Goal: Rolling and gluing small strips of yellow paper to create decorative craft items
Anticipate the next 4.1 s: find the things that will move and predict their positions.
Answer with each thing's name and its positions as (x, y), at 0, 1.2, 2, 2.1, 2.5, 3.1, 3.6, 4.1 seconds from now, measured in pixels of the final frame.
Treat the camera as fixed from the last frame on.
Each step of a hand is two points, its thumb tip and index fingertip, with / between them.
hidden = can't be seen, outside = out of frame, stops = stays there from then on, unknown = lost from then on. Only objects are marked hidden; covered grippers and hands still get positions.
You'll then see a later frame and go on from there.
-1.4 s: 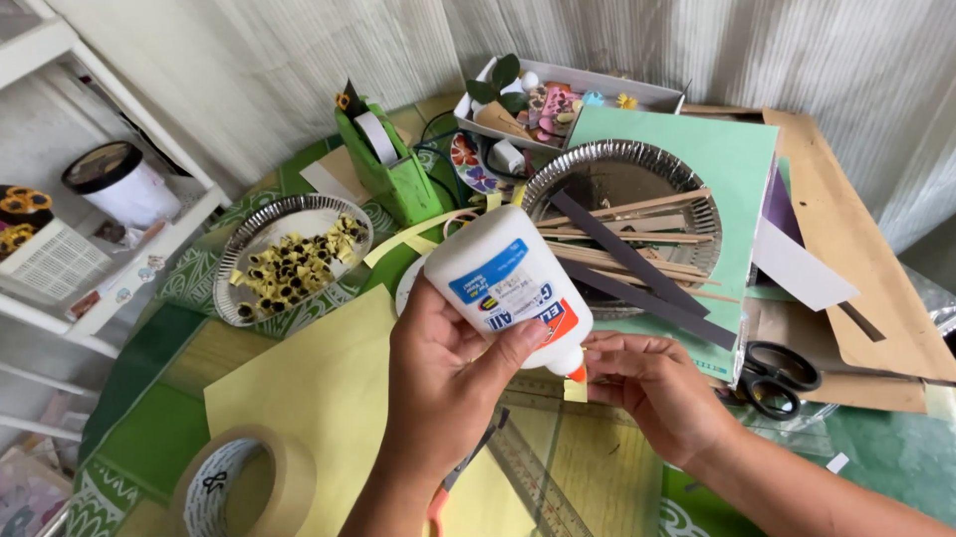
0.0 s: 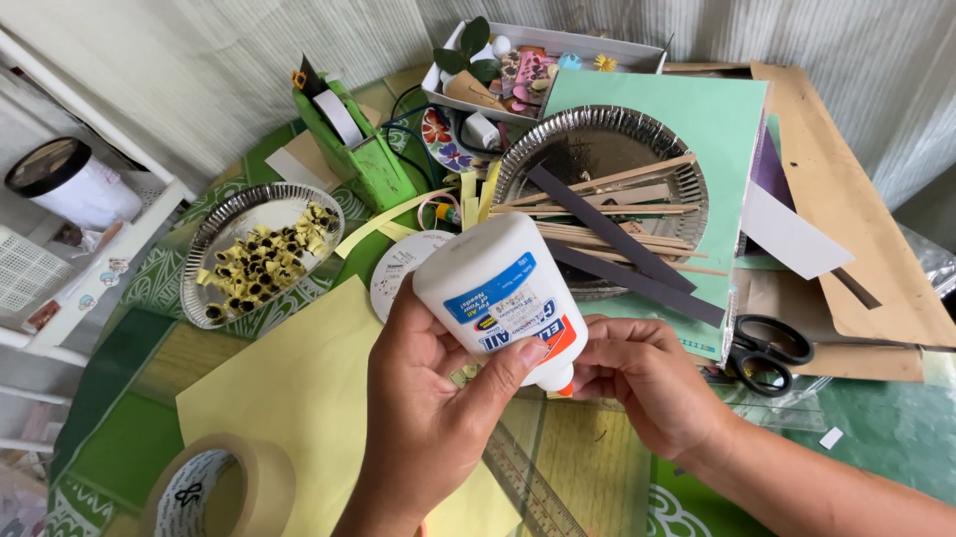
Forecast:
white glue bottle with orange cap: (503, 298) (498, 294) (503, 301) (507, 302) (510, 303) (515, 305) (476, 285) (340, 228)
small fringed yellow paper strip: hidden (558, 386) (564, 381) (564, 382) (562, 382) (563, 382) (565, 379) (554, 346)
left hand: (539, 347)/(497, 277) (535, 341)/(489, 275) (539, 352)/(487, 282) (542, 351)/(490, 291) (545, 353)/(491, 286) (547, 355)/(501, 299) (516, 338)/(450, 263) (314, 214)/(335, 213)
right hand: (572, 350)/(559, 355) (572, 351)/(563, 359) (575, 349)/(564, 341) (577, 350)/(563, 343) (578, 349)/(562, 341) stops

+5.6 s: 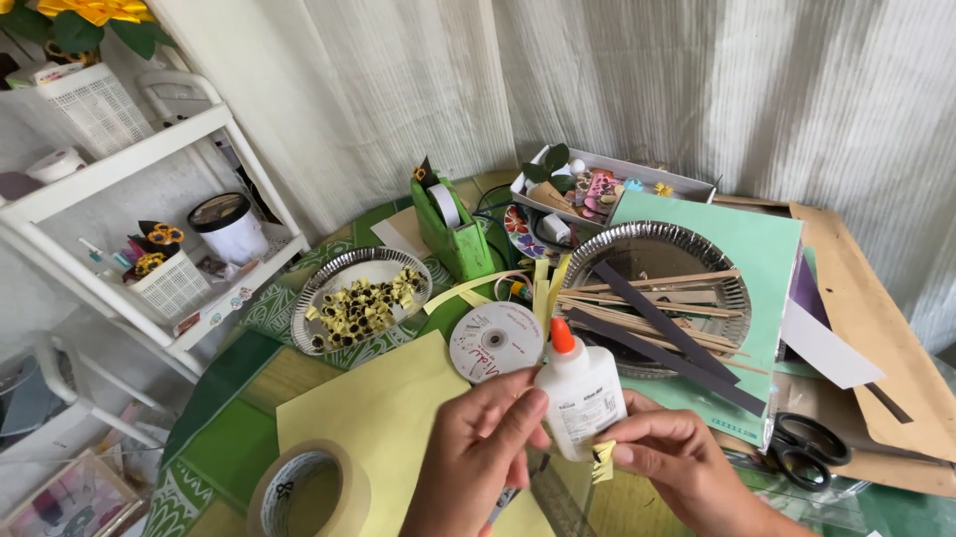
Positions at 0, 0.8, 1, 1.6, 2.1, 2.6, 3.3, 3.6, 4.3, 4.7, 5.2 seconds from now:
white glue bottle with orange cap: (580, 395) (578, 422) (570, 436) (568, 492) (581, 417) (570, 465) (536, 449) outside outside outside (490, 443)
small fringed yellow paper strip: (602, 459) (578, 474) (579, 497) (581, 483) (582, 472) outside (620, 426) (627, 413) (614, 421) (613, 426) (621, 424)
left hand: (537, 399)/(554, 370) (543, 393)/(529, 399) (544, 406)/(533, 407) (531, 436)/(550, 423) (544, 384)/(531, 383) (547, 407)/(547, 392) (550, 421)/(550, 380) (601, 500)/(603, 474) (603, 478)/(608, 452) (606, 477)/(609, 451) (505, 398)/(508, 359)
right hand: (613, 452)/(596, 440) (590, 479)/(574, 470) (586, 499)/(567, 485) outside (592, 476)/(579, 464) (608, 523)/(590, 512) (641, 420)/(634, 412) (650, 409)/(644, 404) (630, 429)/(624, 418) (628, 436)/(624, 426) (641, 419)/(636, 411)

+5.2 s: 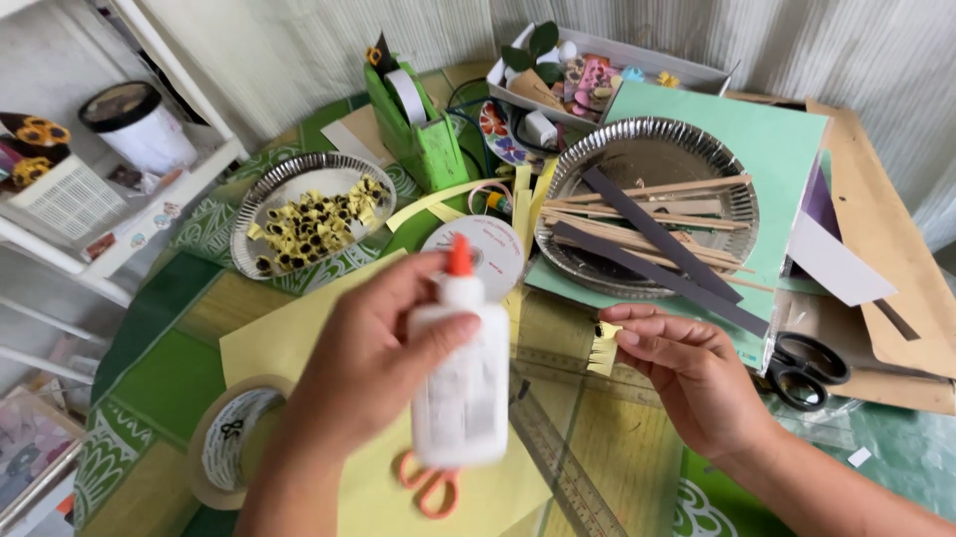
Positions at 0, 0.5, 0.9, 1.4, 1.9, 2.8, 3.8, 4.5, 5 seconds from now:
white glue bottle with orange cap: (459, 373) (407, 195) (412, 201) stops
small fringed yellow paper strip: (603, 348) (609, 338) (603, 343) (579, 380) (567, 374) (571, 389) (574, 401) (577, 394) (574, 393)
left hand: (473, 327)/(478, 279) (411, 172)/(390, 152) (438, 203)/(412, 170) (575, 384)/(575, 354) (582, 394)/(573, 361) (567, 378)/(566, 376) (569, 383)/(567, 379) (571, 387)/(570, 369) (569, 382)/(571, 377)
right hand: (625, 341)/(622, 334) (630, 333)/(624, 327) (623, 339)/(617, 331) (588, 378)/(576, 369) (584, 377)/(571, 368) (590, 375)/(568, 371) (581, 381)/(568, 380) (586, 379)/(578, 383) (582, 385)/(576, 383)

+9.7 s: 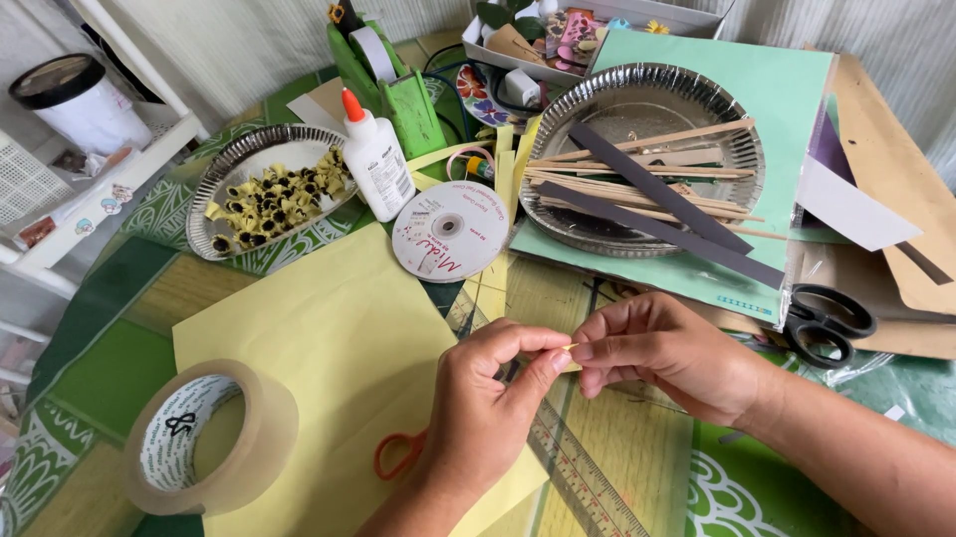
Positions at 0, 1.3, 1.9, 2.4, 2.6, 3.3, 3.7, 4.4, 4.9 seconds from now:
small fringed yellow paper strip: (571, 357) (565, 343) (562, 347) (559, 343) (561, 342) (561, 341) (559, 344) (597, 308) (706, 301)
left hand: (563, 351)/(570, 345) (558, 348)/(563, 338) (569, 358)/(556, 328) (552, 346)/(555, 338) (552, 349)/(553, 337) (553, 345)/(557, 339) (553, 353)/(554, 341) (598, 320)/(587, 305) (693, 307)/(699, 283)
right hand: (577, 357)/(572, 365) (574, 356)/(565, 350) (572, 362)/(565, 345) (572, 361)/(562, 341) (571, 358)/(562, 341) (571, 352)/(561, 336) (567, 353)/(564, 335) (607, 334)/(626, 284) (771, 260)/(706, 196)

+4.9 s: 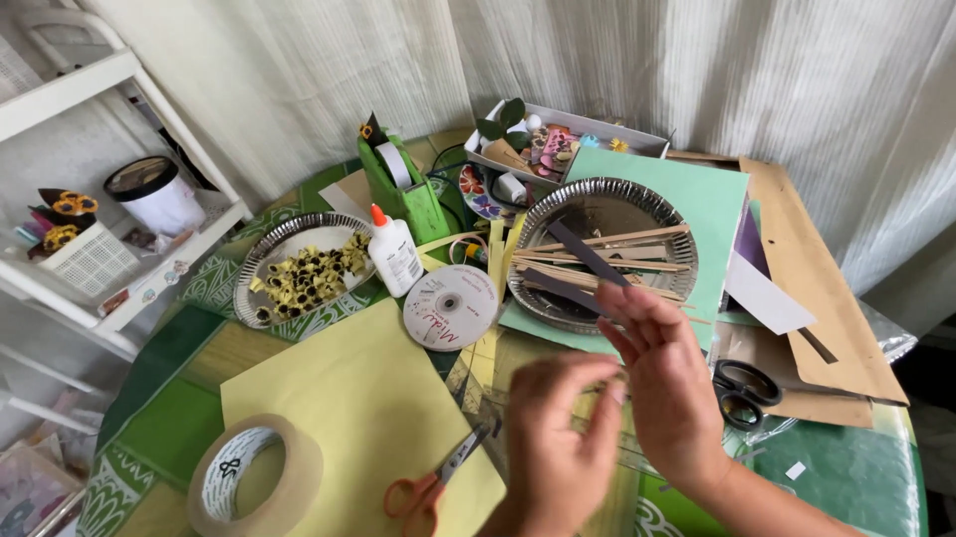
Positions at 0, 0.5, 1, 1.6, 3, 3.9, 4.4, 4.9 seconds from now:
small fringed yellow paper strip: (621, 379) hidden hidden (532, 407) hidden (556, 382) (560, 375) (570, 373)
left hand: (613, 383)/(617, 367) (724, 477)/(647, 359) (523, 369)/(474, 318) (466, 347)/(444, 310) (635, 393)/(550, 310) (551, 338)/(548, 296) (556, 382)/(552, 373) (570, 381)/(567, 369)
right hand: (665, 351)/(631, 300) (743, 342)/(633, 274) (618, 442)/(535, 367) (544, 425)/(552, 345) (641, 390)/(563, 334) (562, 387)/(548, 344) (570, 377)/(547, 335) (579, 378)/(550, 324)

